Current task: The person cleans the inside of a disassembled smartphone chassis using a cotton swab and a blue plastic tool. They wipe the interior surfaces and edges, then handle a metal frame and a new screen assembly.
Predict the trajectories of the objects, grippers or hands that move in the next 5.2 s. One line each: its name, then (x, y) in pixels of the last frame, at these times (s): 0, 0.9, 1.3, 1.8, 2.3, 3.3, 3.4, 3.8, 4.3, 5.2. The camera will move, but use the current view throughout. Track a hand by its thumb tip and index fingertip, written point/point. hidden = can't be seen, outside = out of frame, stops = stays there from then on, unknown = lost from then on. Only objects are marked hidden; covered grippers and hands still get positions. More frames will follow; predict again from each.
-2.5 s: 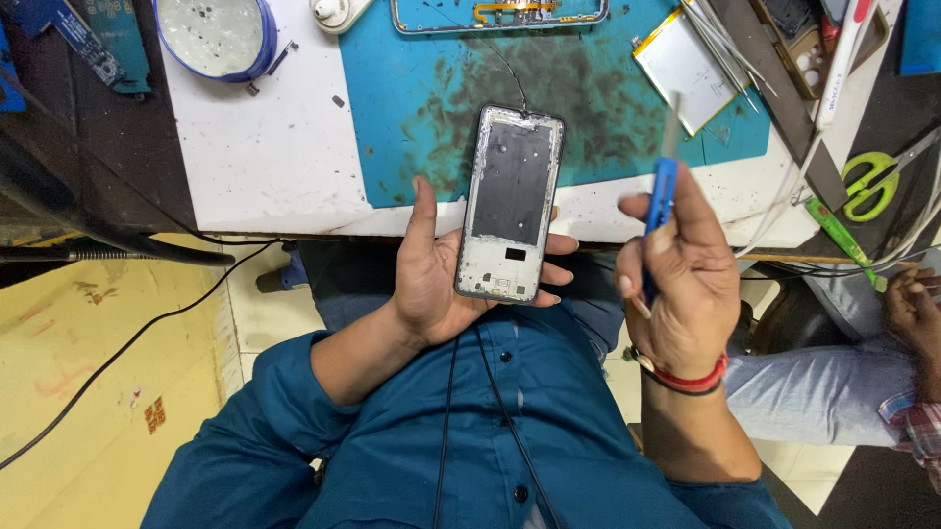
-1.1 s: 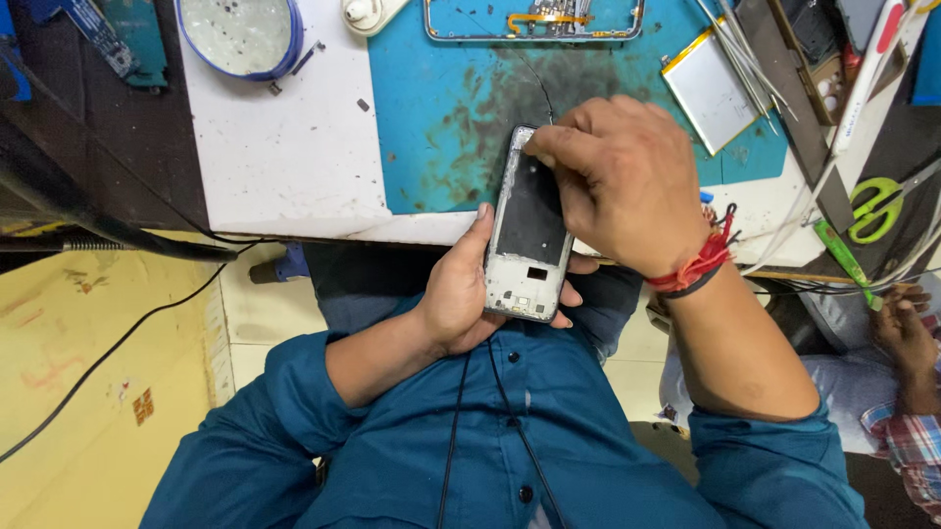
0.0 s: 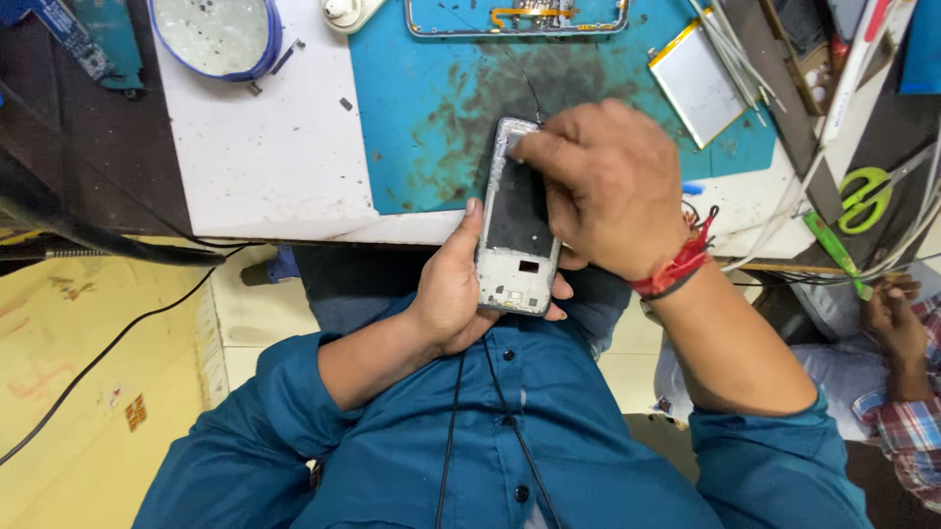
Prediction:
blue utility knife: (690, 188) (699, 189) (696, 192) (705, 190) (702, 197) (698, 210) (696, 200) (698, 209) (700, 203) (698, 189)
right hand: (555, 172)/(521, 149) (560, 189)/(525, 166) (554, 209)/(520, 190) (560, 171)/(528, 151) (556, 192)/(522, 168) (553, 200)/(524, 183) (558, 200)/(526, 173) (556, 196)/(525, 180) (552, 193)/(522, 171) (552, 157)/(525, 133)

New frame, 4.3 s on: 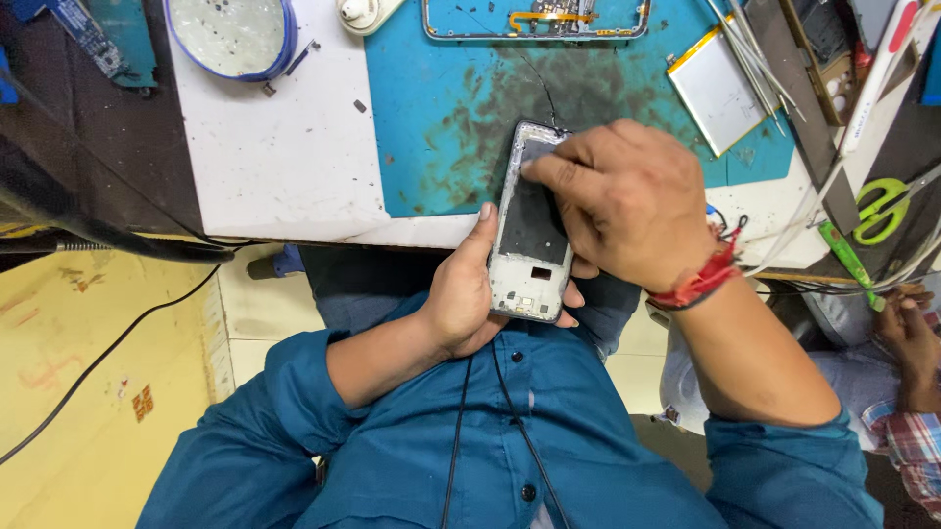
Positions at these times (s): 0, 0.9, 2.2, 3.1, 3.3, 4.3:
smartphone chassis with black centre panel: (534, 222) (536, 220) (509, 116) (492, 194) (517, 196) (519, 192)
blue utility knife: (710, 209) (709, 194) (659, 216) (640, 207) (632, 244) (590, 237)
left hand: (484, 205)/(568, 239) (484, 205)/(569, 231) (440, 198)/(501, 154) (573, 248)/(495, 119) (573, 237)/(510, 138) (559, 217)/(516, 151)
right hand: (559, 196)/(529, 173) (560, 159)/(533, 135) (657, 218)/(671, 207) (636, 218)/(642, 176) (599, 227)/(618, 201) (557, 199)/(547, 188)

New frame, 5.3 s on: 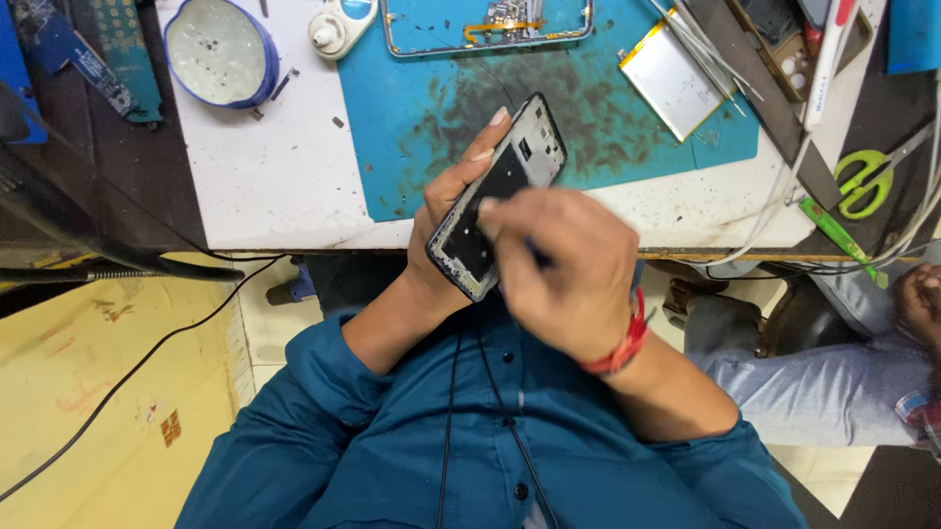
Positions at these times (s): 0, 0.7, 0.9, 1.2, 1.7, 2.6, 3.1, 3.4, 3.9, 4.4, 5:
blue utility knife: (540, 254) (537, 263) (553, 220) (548, 235) (555, 213) hidden hidden (524, 264) hidden hidden (608, 216)
left hand: (535, 221)/(479, 168) (534, 220)/(480, 166) (535, 219)/(477, 169) (533, 219)/(478, 172) (528, 209)/(478, 165) (538, 217)/(482, 168) (538, 221)/(484, 166) (541, 225)/(486, 165) (538, 214)/(480, 162) (537, 213)/(481, 165) (533, 269)/(500, 172)
right hand: (507, 220)/(497, 204) (498, 220)/(486, 211) (510, 197)/(504, 187) (510, 207)/(499, 197) (509, 209)/(501, 198) (474, 267)/(454, 251) (491, 267)/(466, 252) (490, 241)/(476, 223) (494, 258)/(475, 239) (479, 260)/(467, 243) (481, 247)/(455, 235)

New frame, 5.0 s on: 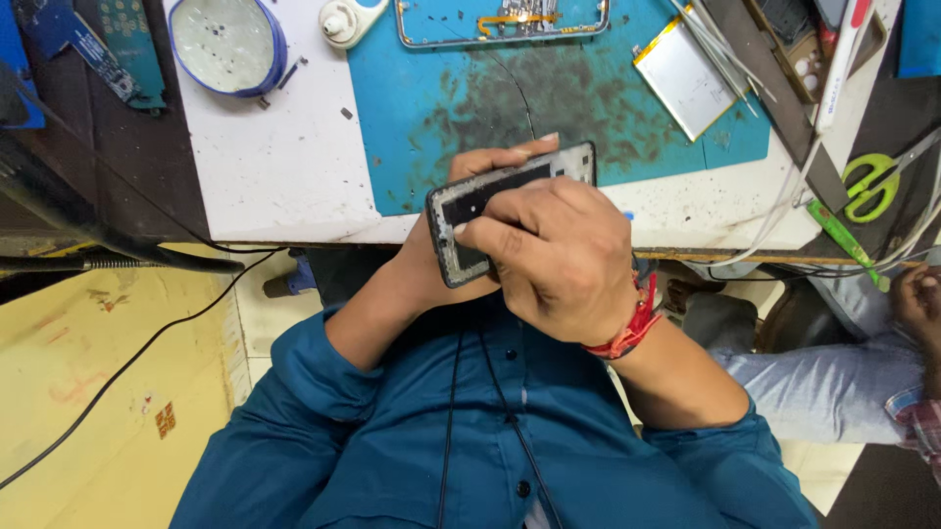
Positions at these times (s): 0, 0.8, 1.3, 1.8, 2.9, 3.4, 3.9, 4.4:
smartphone chassis with black centre panel: (510, 210) (515, 218) (517, 232) (519, 232) (554, 153) (547, 161) (547, 161) (536, 167)
blue utility knife: (628, 216) hidden hidden hidden (652, 195) (626, 197) (518, 206) (626, 195)
left hand: (544, 267)/(516, 168) (544, 276)/(526, 177) (542, 294)/(533, 189) (539, 287)/(537, 191) (591, 213)/(584, 157) (564, 186)/(595, 179) (478, 261)/(462, 194) (486, 220)/(452, 86)
right hand: (496, 244)/(472, 232) (492, 275)/(473, 267) (508, 271)/(481, 258) (503, 242)/(481, 232) (655, 209)/(671, 203) (628, 210)/(641, 200) (550, 219)/(536, 207) (503, 164)/(480, 148)

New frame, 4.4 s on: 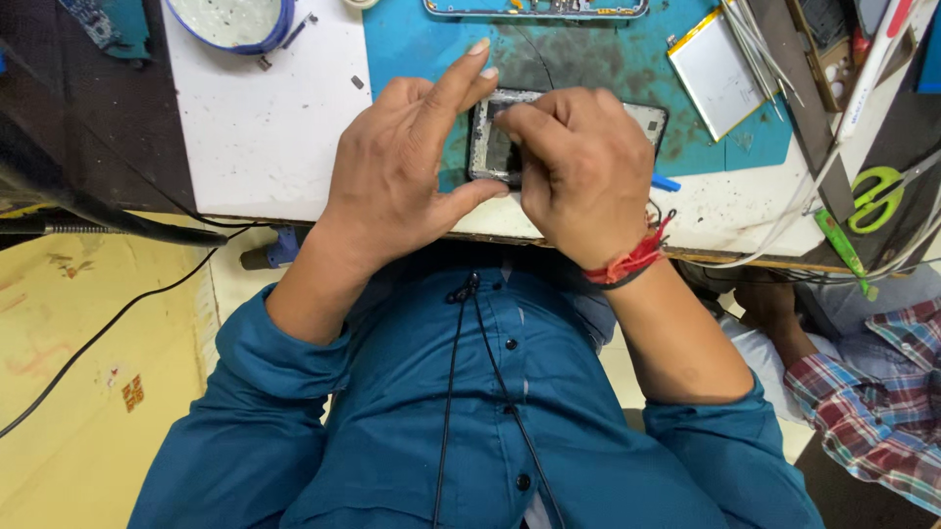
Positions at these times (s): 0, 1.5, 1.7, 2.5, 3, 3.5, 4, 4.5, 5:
blue utility knife: (662, 182) (669, 181) (671, 184) (688, 166) (680, 176) (677, 190) stops
left hand: (500, 199)/(484, 43) (503, 194)/(489, 60) (504, 198)/(484, 60) (508, 195)/(484, 61) (502, 192)/(482, 63) (506, 198)/(491, 63) stops
right hand: (527, 138)/(505, 118) (515, 192)/(507, 160) (528, 169)/(517, 154) (539, 174)/(500, 156) (528, 173)/(499, 151) (537, 164)/(510, 147) (540, 170)/(513, 152) (533, 169)/(508, 150) (529, 174)/(501, 154)

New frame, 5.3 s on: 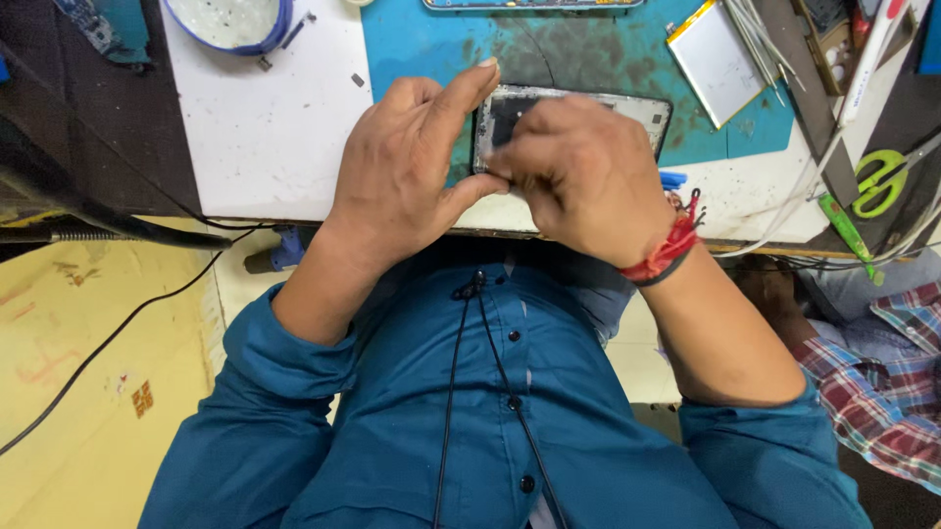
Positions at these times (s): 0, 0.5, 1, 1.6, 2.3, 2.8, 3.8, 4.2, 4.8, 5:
smartphone chassis with black centre panel: (570, 137) (569, 140) (572, 139) (572, 139) (567, 142) (565, 144) (359, 29) (332, 118) (563, 283) (465, 195)
blue utility knife: (670, 179) (656, 202) (664, 183) (680, 164) (663, 138) (720, 133) (712, 48) stops
left hand: (498, 195)/(486, 66) (497, 198)/(483, 69) (496, 196)/(487, 68) (506, 202)/(471, 53) (503, 202)/(442, 36) (502, 200)/(443, 37) (321, 55)/outside (146, 110)/outside (517, 259)/(634, 201) (362, 117)/(507, 85)
right hand: (507, 185)/(483, 166) (519, 165)/(494, 145) (501, 200)/(480, 175) (535, 120)/(523, 111) (519, 126)/(490, 113) (607, 94)/(572, 71) (681, 153)/(721, 131) (661, 156)/(687, 169) (681, 142)/(712, 122) (750, 90)/(789, 56)

